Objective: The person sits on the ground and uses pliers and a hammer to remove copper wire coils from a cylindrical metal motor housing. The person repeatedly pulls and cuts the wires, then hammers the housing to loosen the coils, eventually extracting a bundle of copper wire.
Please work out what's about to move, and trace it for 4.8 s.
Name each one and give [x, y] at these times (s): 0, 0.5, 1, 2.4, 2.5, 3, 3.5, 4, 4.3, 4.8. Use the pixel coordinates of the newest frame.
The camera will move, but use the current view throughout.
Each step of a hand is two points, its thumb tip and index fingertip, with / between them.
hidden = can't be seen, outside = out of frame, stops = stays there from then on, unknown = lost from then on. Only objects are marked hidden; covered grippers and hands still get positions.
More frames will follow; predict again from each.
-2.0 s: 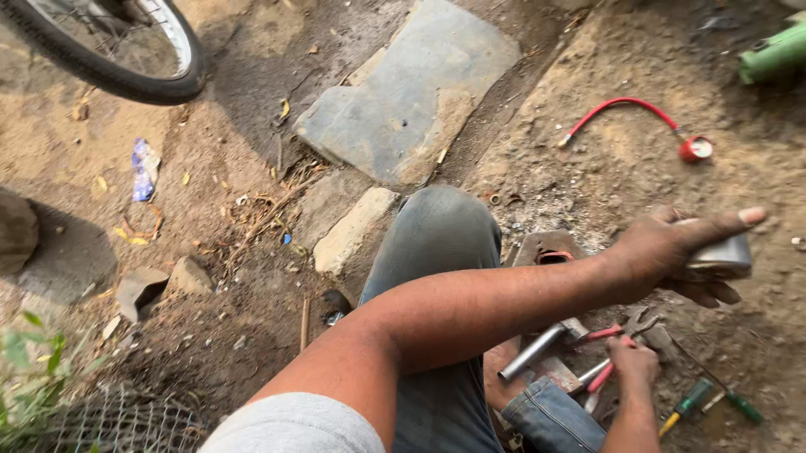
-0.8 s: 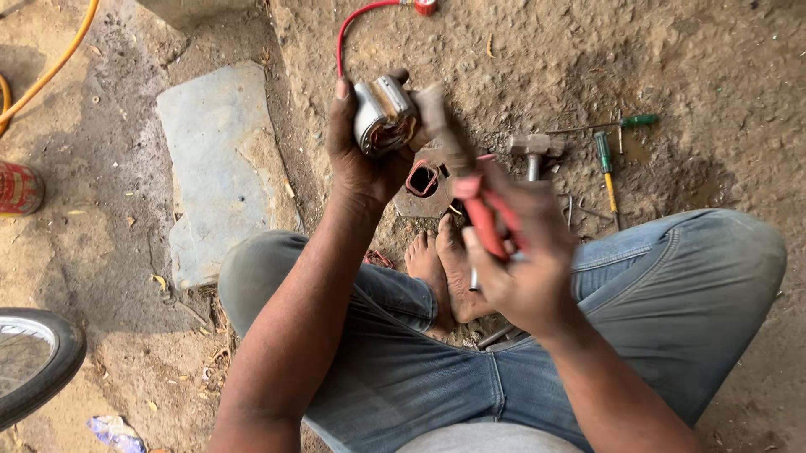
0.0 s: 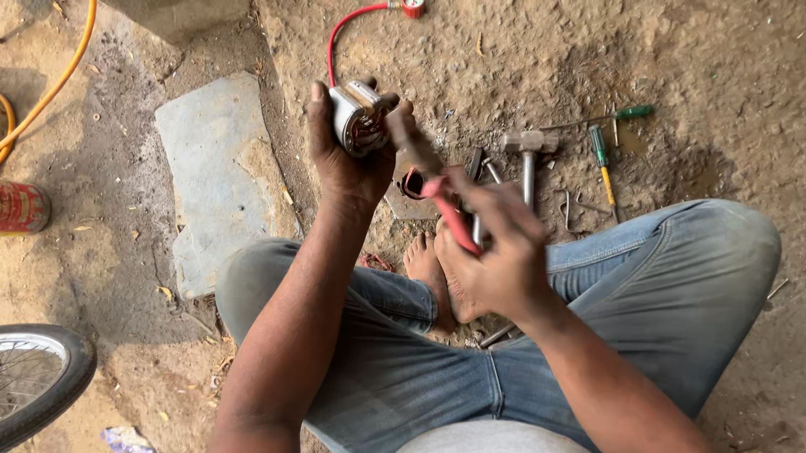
cylindrical metal motor housing: [360, 118] [366, 121] [372, 121] [375, 115] [376, 116] [396, 122] [407, 125] stops
red-handled pliers: [435, 184] [498, 190] [427, 206] [460, 185] [458, 186] [432, 203] [431, 200] [429, 195] [430, 196] [440, 192]
left hand: [309, 92]/[372, 79] [314, 96]/[383, 84] [315, 94]/[389, 84] [329, 89]/[381, 90] [331, 90]/[386, 93] [371, 91]/[395, 98] [382, 97]/[416, 105] [385, 101]/[425, 108] [388, 94]/[408, 109] [396, 99]/[395, 106]
right hand: [454, 228]/[463, 187] [465, 233]/[516, 187] [431, 234]/[417, 207] [463, 227]/[478, 192] [463, 246]/[446, 202] [458, 247]/[430, 225] [458, 255]/[425, 235] [447, 246]/[434, 240] [446, 243]/[424, 230] [454, 239]/[439, 208]

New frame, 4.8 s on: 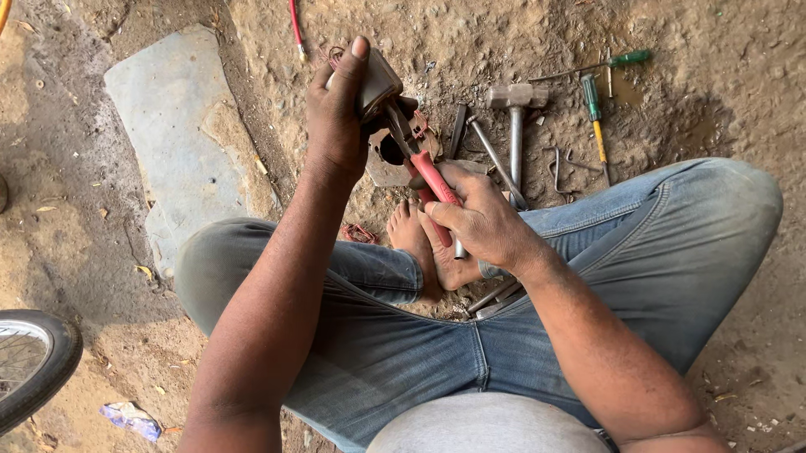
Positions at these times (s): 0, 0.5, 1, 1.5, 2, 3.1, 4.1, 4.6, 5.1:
cylindrical metal motor housing: [375, 83] [384, 94] [375, 89] [366, 97] [346, 74] [327, 70] [457, 121] [447, 179] [387, 76]
red-handled pliers: [418, 159] [423, 166] [412, 180] [403, 173] [404, 172] [387, 153] [500, 125] [484, 148] [584, 100]
left hand: [360, 50]/[363, 59] [378, 61]/[374, 81] [340, 65]/[389, 47] [367, 62]/[355, 69] [298, 36]/[356, 38] [269, 56]/[335, 43] [489, 167]/[450, 50] [453, 131]/[457, 104] [353, 42]/[380, 32]
right hand: [434, 210]/[418, 177] [426, 198]/[414, 188] [427, 225]/[386, 201] [398, 204]/[401, 208] [398, 210]/[412, 215] [402, 191]/[403, 137] [501, 127]/[477, 117] [470, 209]/[469, 133] [527, 150]/[524, 108]

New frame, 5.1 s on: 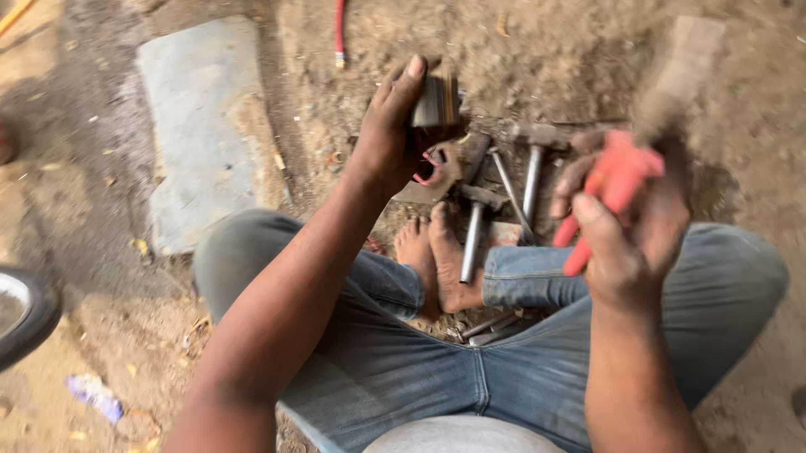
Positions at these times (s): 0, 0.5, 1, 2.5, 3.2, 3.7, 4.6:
cylindrical metal motor housing: [435, 101] [413, 88] [406, 72] [335, 62] [380, 59] [391, 66] [397, 69]
red-handled pliers: [630, 157] [467, 197] [474, 194] [458, 211] [450, 172] [512, 145] [435, 162]
bundle of copper wire: hidden hidden hidden [424, 138] [412, 171] stops
left hand: [413, 66]/[433, 59] [382, 55]/[419, 44] [366, 48]/[403, 26] [294, 25]/[324, 47] [326, 28]/[377, 28] [334, 38]/[399, 37] [341, 44]/[384, 35]
right hand: [567, 194]/[570, 155] [464, 195]/[481, 196] [465, 237]/[453, 204] [470, 260]/[448, 233] [457, 221]/[474, 153] [485, 197]/[512, 153] [445, 194]/[447, 150]

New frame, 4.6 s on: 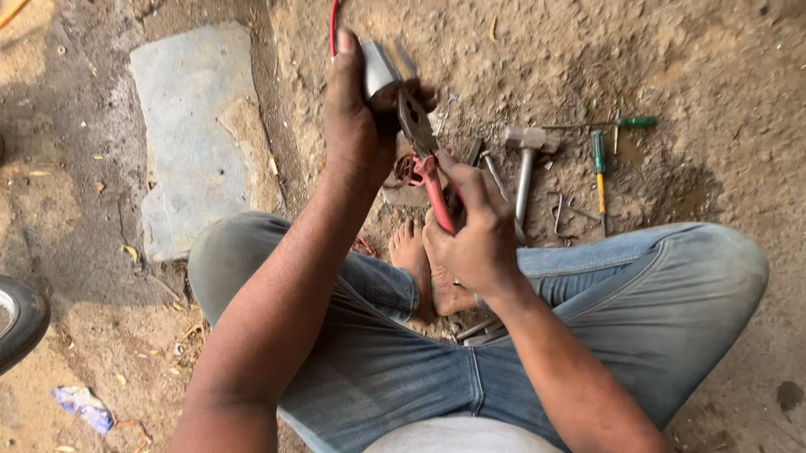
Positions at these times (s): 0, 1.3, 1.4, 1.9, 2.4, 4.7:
cylindrical metal motor housing: [389, 73] [388, 79] [388, 77] [383, 68] [386, 73] [335, 81]
red-handled pliers: [428, 164] [501, 177] [420, 171] [449, 174] [410, 171] [424, 218]
left hand: [334, 48]/[376, 41] [337, 48]/[377, 53] [329, 47]/[391, 42] [326, 49]/[391, 46] [330, 49]/[400, 45] [296, 45]/[334, 50]
right hand: [438, 195]/[439, 151] [451, 209]/[477, 174] [432, 209]/[438, 169] [430, 215]/[449, 177] [419, 218]/[421, 172] [435, 265]/[427, 248]

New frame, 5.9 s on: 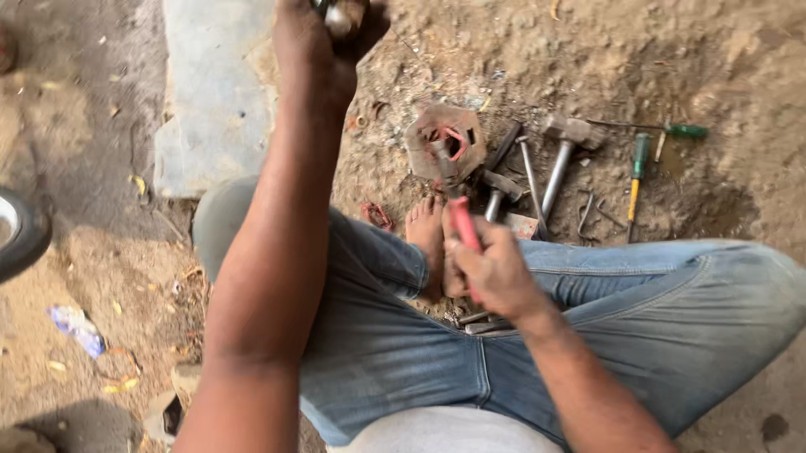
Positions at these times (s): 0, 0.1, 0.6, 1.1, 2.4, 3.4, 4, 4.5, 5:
cylindrical metal motor housing: [349, 19] [347, 19] [399, 12] [328, 5] [564, 161] [457, 58] [462, 63] [474, 78] [475, 87]
red-handled pliers: [458, 204] [474, 191] [566, 136] [555, 158] [625, 153] [540, 142] [486, 153] [488, 156] [497, 190]
bundle of copper wire: [437, 138] [446, 138] [567, 41] hidden hidden hidden hidden hidden hidden
right hand: [444, 243]/[439, 241] [460, 234]/[456, 241] [545, 193]/[549, 158] [555, 195]/[557, 165] [596, 170]/[584, 146] [509, 171]/[556, 122] [479, 204]/[471, 182] [489, 198]/[478, 172] [520, 229]/[498, 232]

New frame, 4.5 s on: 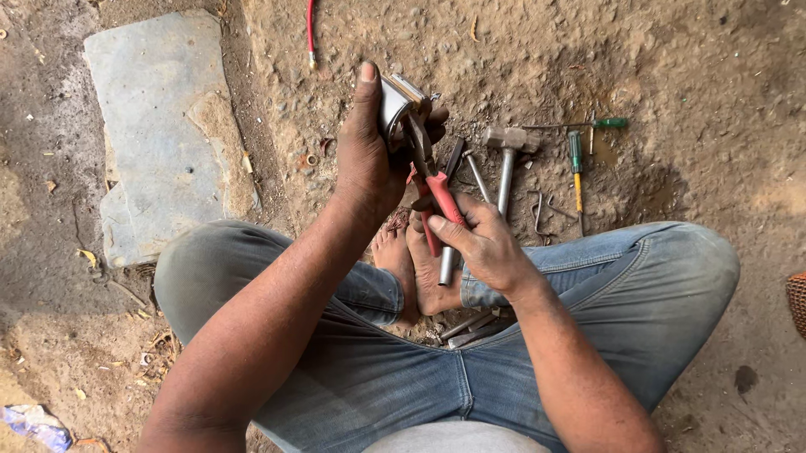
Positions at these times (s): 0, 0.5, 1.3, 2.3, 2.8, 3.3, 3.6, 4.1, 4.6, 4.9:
cylindrical metal motor housing: [403, 111] [402, 122] [400, 110] [389, 109] [385, 105] [376, 101] [377, 102] [381, 99] [375, 95] [384, 90]
red-handled pliers: [431, 179] [442, 211] [428, 202] [415, 190] [414, 185] [453, 160] [426, 167] [468, 160] [423, 170] [461, 174]
left hand: [361, 73]/[409, 95] [415, 117]/[422, 90] [373, 65]/[413, 62] [356, 68]/[390, 80] [356, 66]/[382, 82] [347, 54]/[375, 85] [360, 58]/[377, 84] [362, 59]/[376, 88] [365, 56]/[377, 76] [363, 57]/[372, 76]
right hand: [438, 218]/[425, 195] [469, 245]/[450, 249] [446, 244]/[403, 228] [405, 229]/[405, 235] [416, 235]/[407, 237] [456, 208]/[478, 166] [433, 207]/[442, 165] [455, 204]/[479, 167] [433, 212]/[448, 172] [438, 199]/[446, 164]

